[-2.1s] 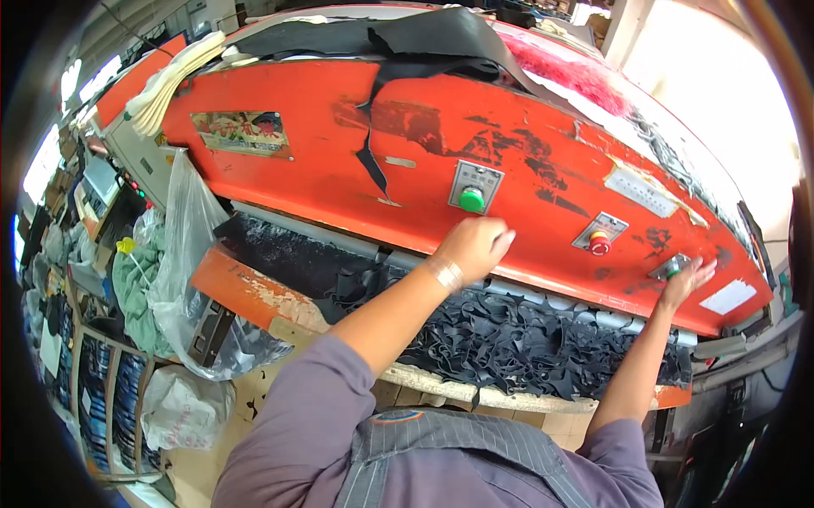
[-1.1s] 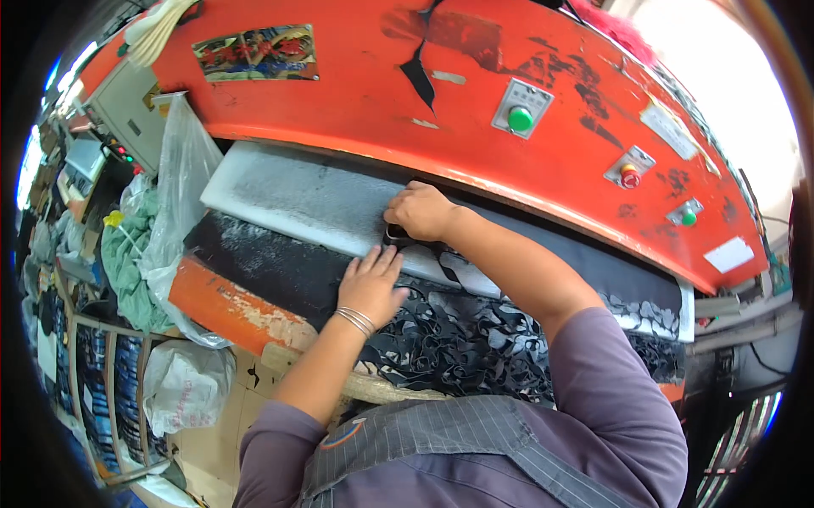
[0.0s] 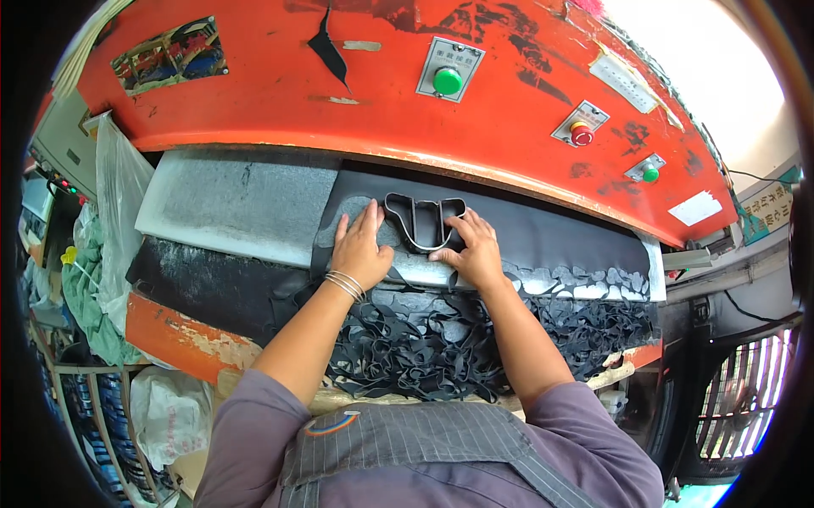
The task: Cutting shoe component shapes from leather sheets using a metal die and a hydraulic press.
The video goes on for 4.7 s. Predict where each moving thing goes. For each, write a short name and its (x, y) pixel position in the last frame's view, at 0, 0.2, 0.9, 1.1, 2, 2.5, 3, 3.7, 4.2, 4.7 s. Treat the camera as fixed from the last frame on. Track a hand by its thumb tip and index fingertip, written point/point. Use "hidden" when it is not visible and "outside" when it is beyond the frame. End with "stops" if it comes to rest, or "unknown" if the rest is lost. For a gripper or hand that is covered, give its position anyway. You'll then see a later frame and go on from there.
large bell-shaped metal cutting die: (425, 221) (426, 227) hidden hidden (460, 211) (486, 230) (489, 230) hidden hidden (426, 463)
left hand: (383, 247)/(370, 201) (376, 240)/(364, 200) (463, 355)/(440, 366) (440, 416)/(426, 415) (419, 263)/(415, 235) (433, 263)/(430, 221) (428, 267)/(425, 223) (457, 185)/(434, 202) (462, 424)/(446, 422) (438, 421)/(422, 423)
right hand: (431, 260)/(449, 221) (447, 254)/(468, 209) (552, 363)/(556, 336) (475, 428)/(470, 404) (466, 201)/(467, 189) (502, 257)/(512, 220) (499, 264)/(507, 230) (688, 235)/(705, 219) unknown

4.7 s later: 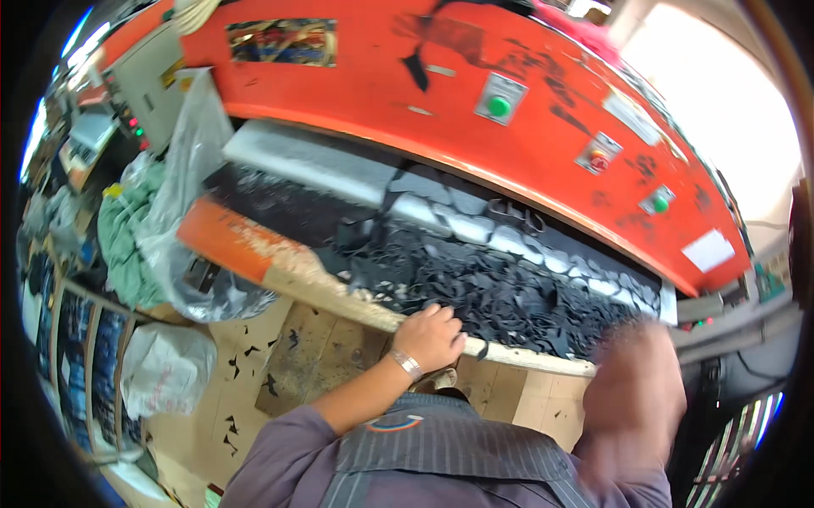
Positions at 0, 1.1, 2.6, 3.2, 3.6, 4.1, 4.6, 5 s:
large bell-shaped metal cutting die: (515, 213) (578, 223) hidden (578, 222) (590, 222) (594, 243) stops
left hand: (476, 337)/(461, 337) (538, 234)/(531, 200) (539, 347)/(529, 343) (541, 346)/(534, 340) (574, 255)/(574, 245) (577, 257)/(576, 230) (578, 258)/(576, 244) (573, 256)/(571, 240)
right hand: (589, 355)/(585, 341) (574, 241)/(586, 224) (546, 370)/(553, 345) (566, 245)/(564, 240) (586, 213)/(583, 207) (604, 263)/(609, 242) (600, 277)/(607, 252) (597, 271)/(606, 248)

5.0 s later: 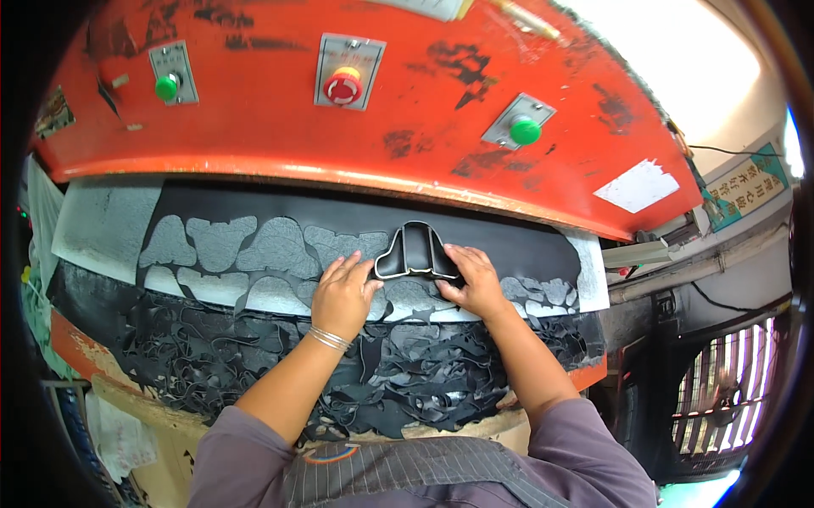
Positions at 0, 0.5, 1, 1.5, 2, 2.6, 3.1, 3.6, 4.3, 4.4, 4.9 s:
large bell-shaped metal cutting die: (416, 254) (418, 257) (420, 261) (424, 265) (427, 239) (470, 249) (474, 255) hidden hidden hidden (485, 290)
left hand: (377, 287)/(366, 264) (116, 196)/(123, 224) (394, 459)/(390, 439) (415, 432)/(402, 419) (415, 346)/(405, 326) (424, 271)/(409, 229) (428, 275)/(412, 233) (105, 192)/(119, 197) (239, 321)/(233, 324) (388, 407)/(373, 403) (450, 427)/(438, 423)
right hand: (438, 286)/(445, 248) (532, 229)/(557, 220) (424, 449)/(431, 424) (430, 378)/(430, 362) (434, 214)/(428, 211) (471, 287)/(485, 247) (472, 293)/(487, 252) (519, 239)/(549, 215) (505, 369)/(526, 341) (479, 428)/(488, 394) (482, 426)/(485, 406)

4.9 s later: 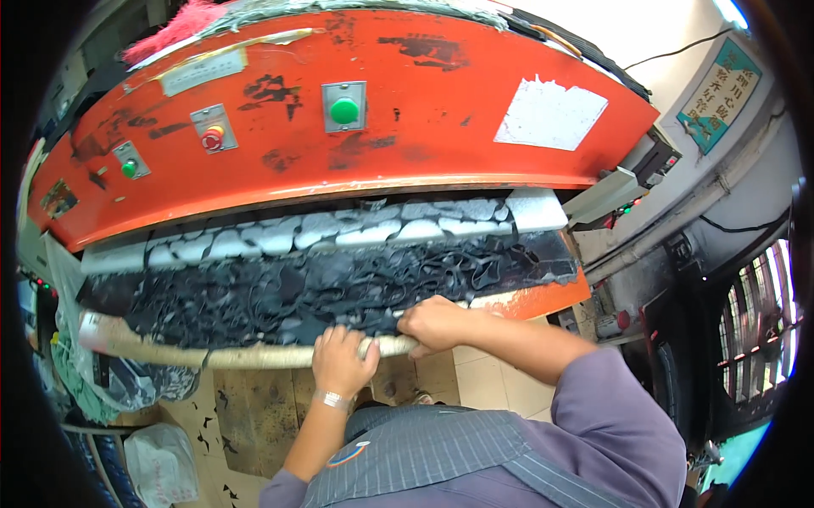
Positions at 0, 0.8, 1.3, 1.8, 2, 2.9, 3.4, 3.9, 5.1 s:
large bell-shaped metal cutting die: (371, 203) (408, 182) (429, 190) (428, 190) (425, 180) (425, 180) (425, 180) (442, 161) (469, 162)
left hand: (374, 344)/(363, 341) (394, 210)/(372, 180) (408, 218)/(394, 192) (403, 214)/(394, 193) (353, 200)/(332, 174) (370, 348)/(363, 341) (393, 290)/(380, 286) (410, 214)/(401, 193) (373, 177)/(346, 150)
right hand: (417, 350)/(416, 328) (423, 172)/(430, 172) (459, 217)/(458, 189) (454, 212)/(454, 186) (451, 205)/(460, 173) (403, 361)/(399, 335) (386, 217)/(386, 214) (448, 152)/(450, 154) (475, 204)/(491, 170)

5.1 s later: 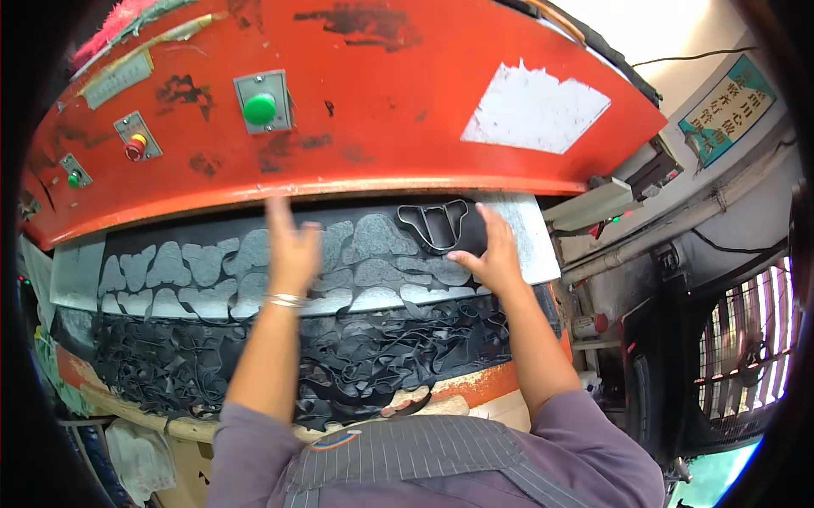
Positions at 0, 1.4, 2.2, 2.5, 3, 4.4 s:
large bell-shaped metal cutting die: (434, 225) (434, 225) (440, 316) (471, 323) (475, 212) (447, 348)
stack of cut black leather pieces: hidden hidden hidden (440, 337) (445, 285) (340, 327)
left hand: (312, 224)/(277, 189) (345, 413)/(336, 407) (425, 317)/(405, 290) (434, 334)/(437, 303) (459, 281)/(446, 278) (361, 313)/(355, 325)
right hand: (445, 259)/(470, 211) (402, 339)/(404, 305) (435, 362)/(410, 321) (473, 344)/(465, 341) (491, 241)/(489, 240) (466, 367)/(456, 342)

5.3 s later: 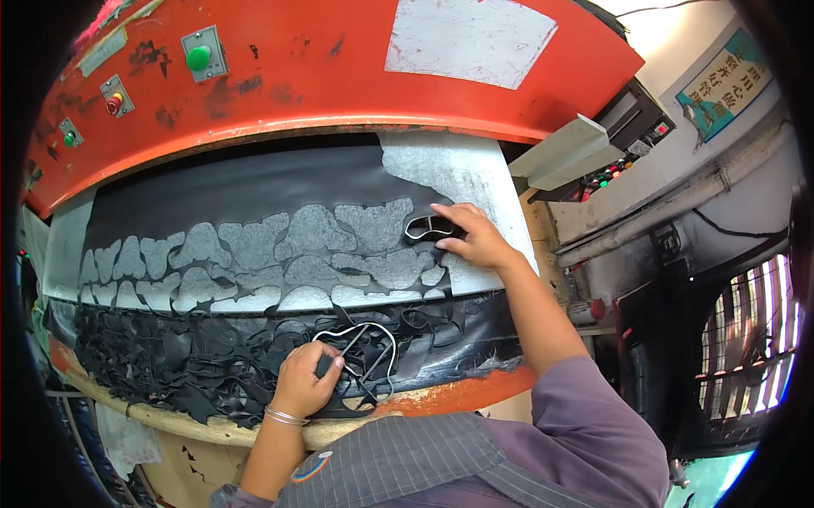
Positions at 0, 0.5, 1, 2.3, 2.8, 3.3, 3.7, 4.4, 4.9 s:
small oblong metal cutting die: (431, 227) (435, 234) (437, 232) hidden hidden (436, 224) (443, 200) (427, 205) hidden
stack of cut black leather pieces: (323, 366) (326, 366) (331, 368) (43, 306) (263, 413) (255, 401) (235, 399) (151, 373) (45, 222)
left hand: (341, 361)/(332, 358) (340, 363)/(331, 360) (345, 365)/(336, 362) (49, 277)/(54, 271) (274, 412)/(263, 410) (267, 401)/(257, 402) (245, 391)/(237, 396) (158, 353)/(164, 362) (40, 217)/(40, 212)
right hand: (441, 246)/(433, 212) (452, 254)/(443, 222) (450, 252)/(450, 221) (157, 327)/(166, 293) (323, 418)/(323, 407) (433, 239)/(447, 207) (441, 221)/(450, 193) (433, 229)/(456, 189) (135, 185)/(150, 155)

